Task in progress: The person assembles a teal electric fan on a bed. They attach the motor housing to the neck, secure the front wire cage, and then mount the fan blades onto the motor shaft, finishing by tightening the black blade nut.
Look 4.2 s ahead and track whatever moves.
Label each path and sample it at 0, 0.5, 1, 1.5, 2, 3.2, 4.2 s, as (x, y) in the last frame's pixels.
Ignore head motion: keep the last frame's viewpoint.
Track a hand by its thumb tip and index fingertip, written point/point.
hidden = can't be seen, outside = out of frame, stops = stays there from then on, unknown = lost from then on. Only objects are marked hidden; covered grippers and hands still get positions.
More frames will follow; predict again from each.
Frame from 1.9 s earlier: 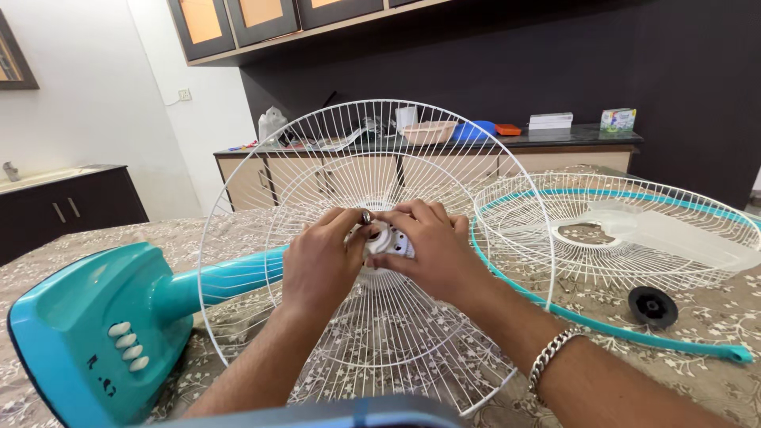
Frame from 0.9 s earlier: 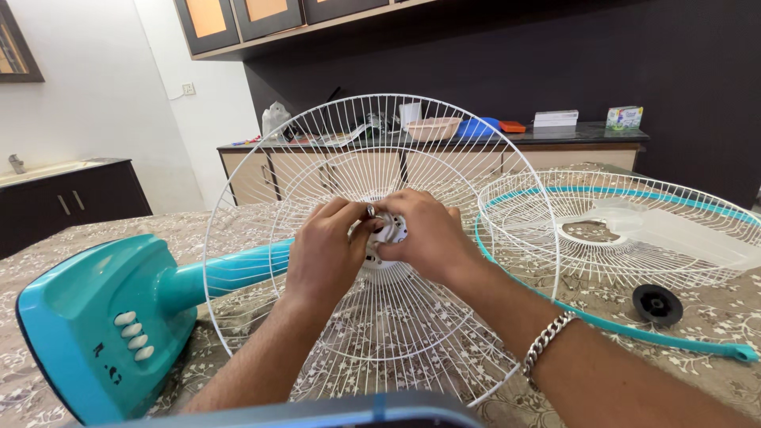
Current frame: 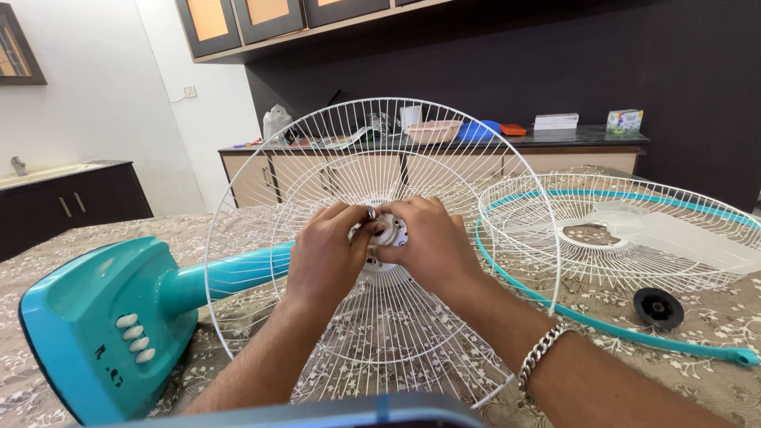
right hand: (370, 259)/(382, 215) (371, 261)/(375, 217) (363, 268)/(386, 196) (366, 256)/(389, 202) (375, 259)/(402, 218) (371, 264)/(393, 208) (366, 258)/(388, 210)

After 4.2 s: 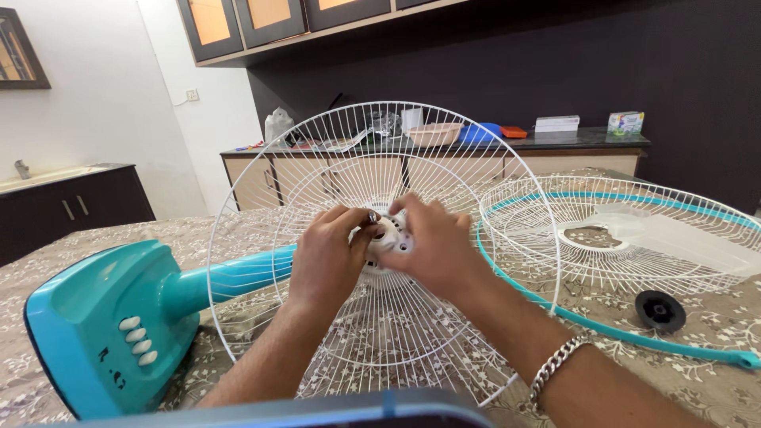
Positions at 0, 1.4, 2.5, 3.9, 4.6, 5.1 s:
left hand: (375, 226)/(370, 217) (416, 262)/(385, 217) (409, 265)/(377, 216) (407, 262)/(377, 219) (414, 260)/(380, 219) (406, 262)/(375, 216)
right hand: (369, 260)/(390, 212) (508, 155)/(527, 125) (386, 264)/(386, 217) (385, 253)/(406, 248) (394, 254)/(393, 224) (386, 252)/(402, 254)

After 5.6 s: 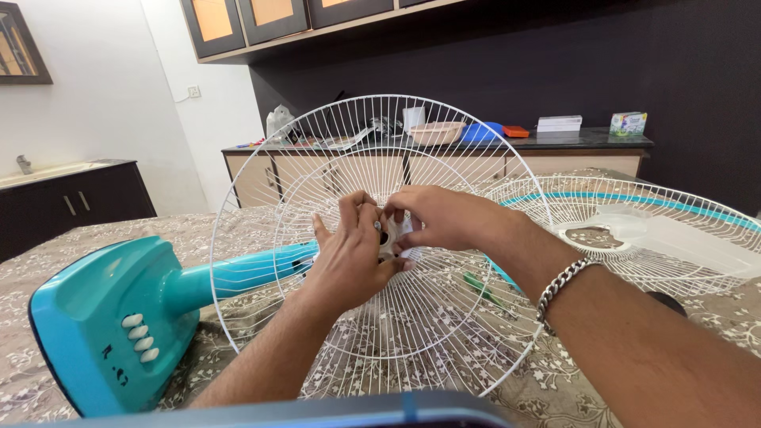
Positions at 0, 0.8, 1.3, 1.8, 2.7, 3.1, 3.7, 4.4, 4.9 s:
left hand: (414, 260)/(379, 216) (403, 263)/(377, 215) (374, 231)/(379, 223) (384, 232)/(382, 231) (396, 241)/(372, 219) (355, 240)/(334, 216) (258, 296)/(285, 290) (242, 291)/(287, 266) (234, 299)/(276, 273)
right hand: (396, 250)/(392, 220) (382, 252)/(409, 254) (388, 260)/(392, 223) (368, 253)/(400, 246) (376, 262)/(410, 241) (366, 246)/(409, 247) (398, 257)/(385, 220) (362, 248)/(401, 231) (361, 255)/(370, 216)

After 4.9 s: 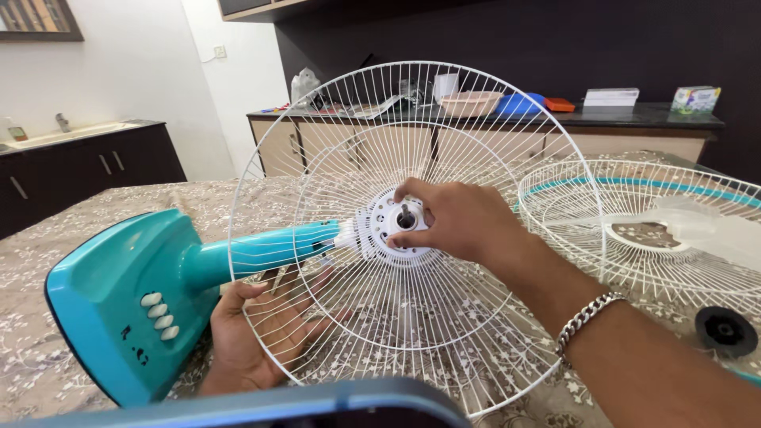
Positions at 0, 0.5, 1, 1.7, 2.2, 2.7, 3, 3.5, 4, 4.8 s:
white wire rear fan guard: (411, 233) (407, 234) (406, 230) (398, 205) (404, 175) (401, 239) (407, 256) (391, 259) (400, 264) (413, 248)
white plastic guard lock nut: (408, 220) (405, 223) (406, 218) (404, 186) (408, 157) (403, 223) (408, 243) (396, 247) (404, 249) (417, 238)
left hand: (258, 282)/(301, 257) (216, 260)/(295, 246) (245, 230)/(304, 226) (201, 191)/(256, 183) (189, 185)/(239, 175) (225, 221)/(280, 219) (236, 250)/(293, 258) (256, 274)/(229, 259) (399, 247)/(400, 232) (411, 231)/(404, 225)
right hand: (390, 245)/(401, 204) (388, 245)/(399, 206) (387, 241)/(404, 202) (384, 218)/(410, 165) (387, 194)/(415, 130) (376, 250)/(409, 207) (377, 261)/(421, 228) (400, 279)/(405, 237) (408, 275)/(413, 231) (403, 263)/(418, 230)

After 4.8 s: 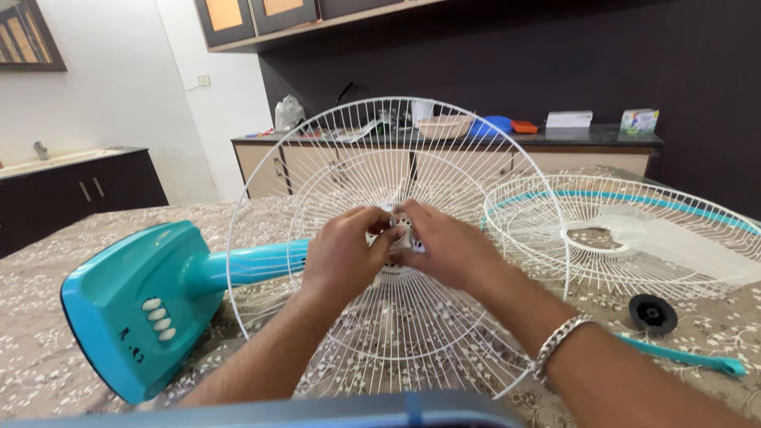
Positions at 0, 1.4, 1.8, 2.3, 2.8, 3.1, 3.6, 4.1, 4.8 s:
right hand: (388, 261)/(401, 230) (401, 251)/(396, 220) (386, 258)/(418, 231) (394, 255)/(421, 232) (386, 244)/(413, 223) (401, 250)/(402, 219) (409, 251)/(402, 215) (385, 255)/(418, 229) (394, 252)/(423, 231)

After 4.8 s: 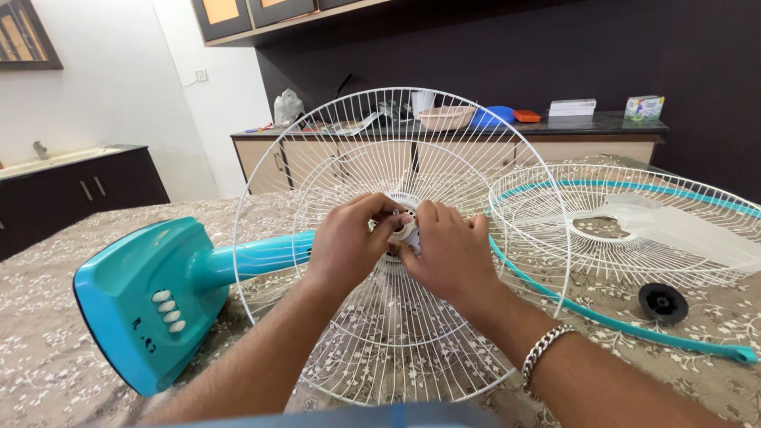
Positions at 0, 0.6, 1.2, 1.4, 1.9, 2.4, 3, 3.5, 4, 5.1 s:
white wire rear fan guard: (401, 241) (406, 238) (392, 235) (392, 235) (389, 238) (381, 236) (388, 235) stops
white plastic guard lock nut: (404, 229) (410, 226) (389, 224) stops
translucent white three-blade fan propeller: (662, 226) (662, 226) (662, 226) (662, 226) (662, 226) (662, 226) (658, 223) (644, 214) (546, 45) (369, 199)
left hand: (399, 219)/(396, 215) (405, 215)/(398, 214) (276, 248)/(232, 239) (256, 260)/(218, 268) (248, 274)/(283, 274) (236, 269)/(273, 271) (256, 275)/(216, 271) (301, 243)/(271, 227) (275, 155)/(305, 167) (354, 185)/(354, 197)
right hand: (395, 248)/(423, 228) (395, 241)/(418, 242) (564, 139)/(565, 168) (577, 227)/(580, 249) (632, 288)/(718, 293) (654, 298)/(698, 289) (659, 218)/(708, 207) (663, 252)/(708, 247) (577, 136)/(627, 44) (532, 145)/(556, 135)

